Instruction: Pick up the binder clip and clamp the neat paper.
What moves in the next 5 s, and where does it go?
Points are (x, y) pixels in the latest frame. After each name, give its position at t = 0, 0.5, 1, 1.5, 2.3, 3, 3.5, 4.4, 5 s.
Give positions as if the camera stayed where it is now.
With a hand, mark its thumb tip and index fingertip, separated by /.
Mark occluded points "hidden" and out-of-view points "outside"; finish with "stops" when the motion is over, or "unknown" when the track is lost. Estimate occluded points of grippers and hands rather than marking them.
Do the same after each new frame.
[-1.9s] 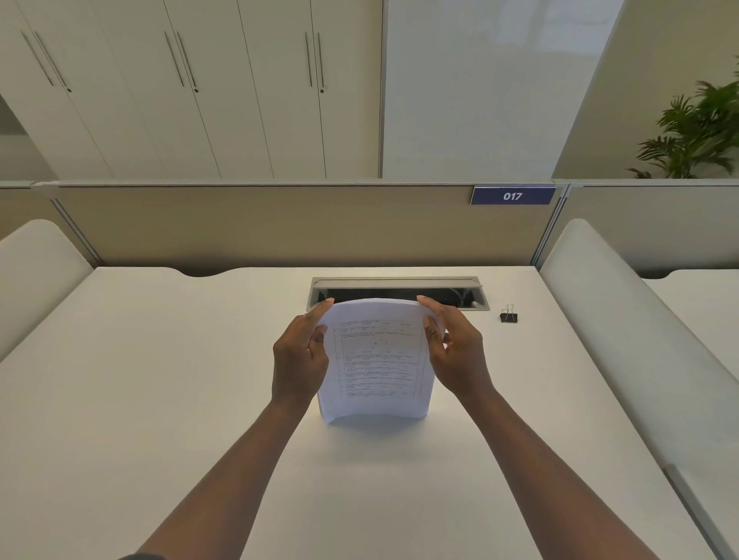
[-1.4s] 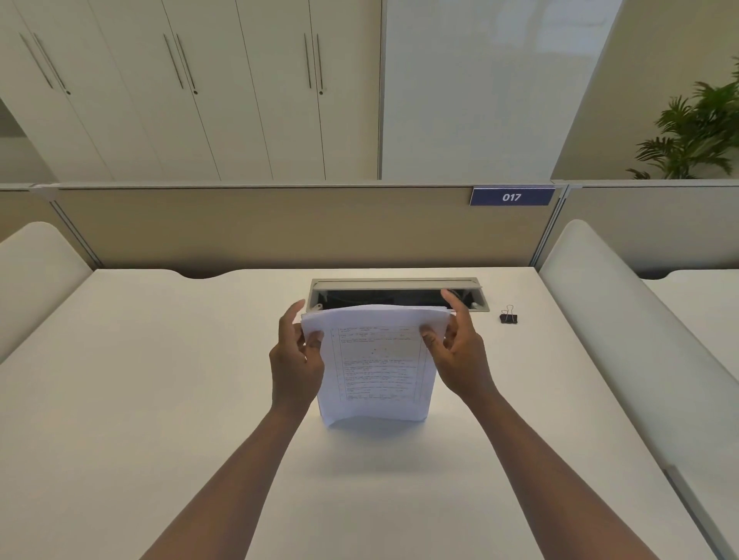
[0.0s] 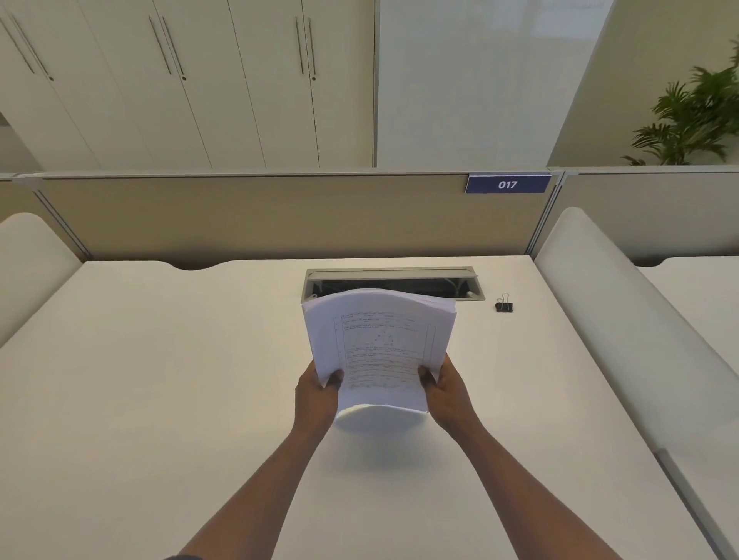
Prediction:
stack of printed white paper: (380, 356) (382, 363) (378, 361) (379, 365) (393, 387) (407, 402) (401, 404) (402, 406) (401, 422)
black binder clip: (503, 306) (503, 306) (503, 306) (503, 306) (503, 306) (503, 306) (503, 306) (485, 310) (415, 335)
left hand: (339, 371)/(342, 361) (325, 340)/(299, 304) (319, 336)/(303, 302) (327, 335)/(333, 326) (346, 354)/(354, 348) (364, 343)/(369, 349) (361, 351)/(358, 358) (363, 351)/(363, 359) (364, 360)/(364, 373)
right hand: (420, 368)/(415, 348) (435, 331)/(450, 302) (433, 322)/(437, 291) (425, 332)/(417, 322) (431, 351)/(431, 345) (443, 373)/(440, 366) (480, 326)/(480, 326) (487, 299)/(493, 309) (420, 332)/(419, 330)

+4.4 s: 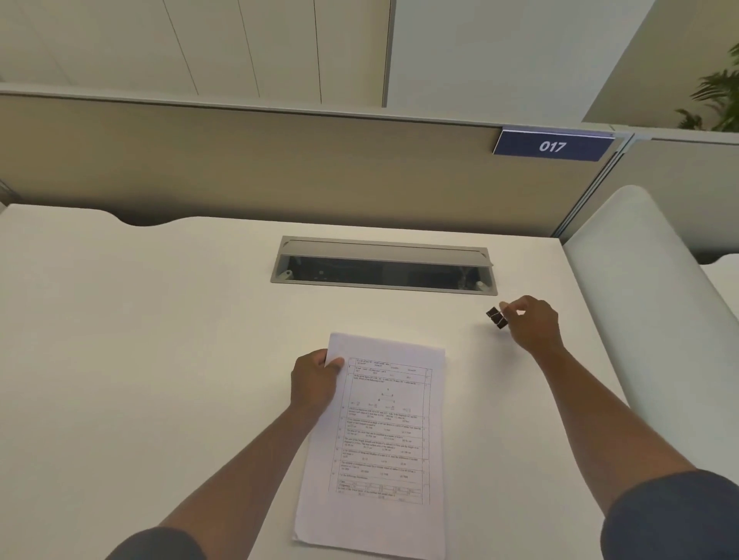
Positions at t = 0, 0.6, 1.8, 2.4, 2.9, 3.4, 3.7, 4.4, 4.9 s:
stack of printed white paper: (379, 436) (373, 468) (367, 482) (363, 482) (360, 482) (360, 486) (358, 490) (358, 481) (357, 461)
black binder clip: (498, 316) (402, 364) (401, 368) (359, 350) (346, 365) (346, 368) (346, 368) (335, 361) (304, 347)
left hand: (337, 360)/(336, 371) (334, 382)/(334, 399) (332, 392)/(333, 404) (332, 387)/(329, 406) (334, 387)/(328, 402) (336, 389)/(333, 408) (335, 390)/(329, 408) (322, 385)/(322, 403) (295, 374)/(311, 373)
right hand: (503, 303)/(507, 315) (410, 363)/(409, 353) (402, 378)/(392, 365) (385, 333)/(367, 329) (364, 347)/(352, 348) (361, 352)/(352, 350) (358, 356)/(353, 346) (343, 338)/(365, 319) (406, 399)/(404, 379)

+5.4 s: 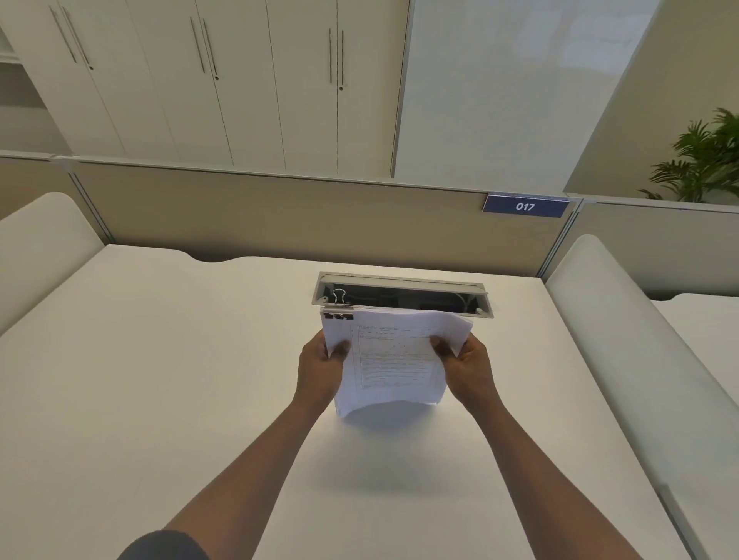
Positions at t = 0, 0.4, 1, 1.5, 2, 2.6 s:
stack of printed white paper: (394, 360) (392, 361) (366, 360) (294, 355) (264, 300) (268, 306)
black binder clip: (338, 312) (342, 304) (325, 281) (262, 292) (240, 243) (247, 256)
left hand: (344, 341)/(353, 336) (340, 362)/(352, 350) (310, 383)/(320, 378) (238, 369)/(242, 362) (212, 305)/(214, 297) (226, 306)/(221, 302)
right hand: (431, 339)/(428, 330) (429, 368)/(426, 351) (411, 377)/(407, 373) (341, 357)/(332, 361) (304, 305)/(305, 314) (302, 309)/(303, 311)

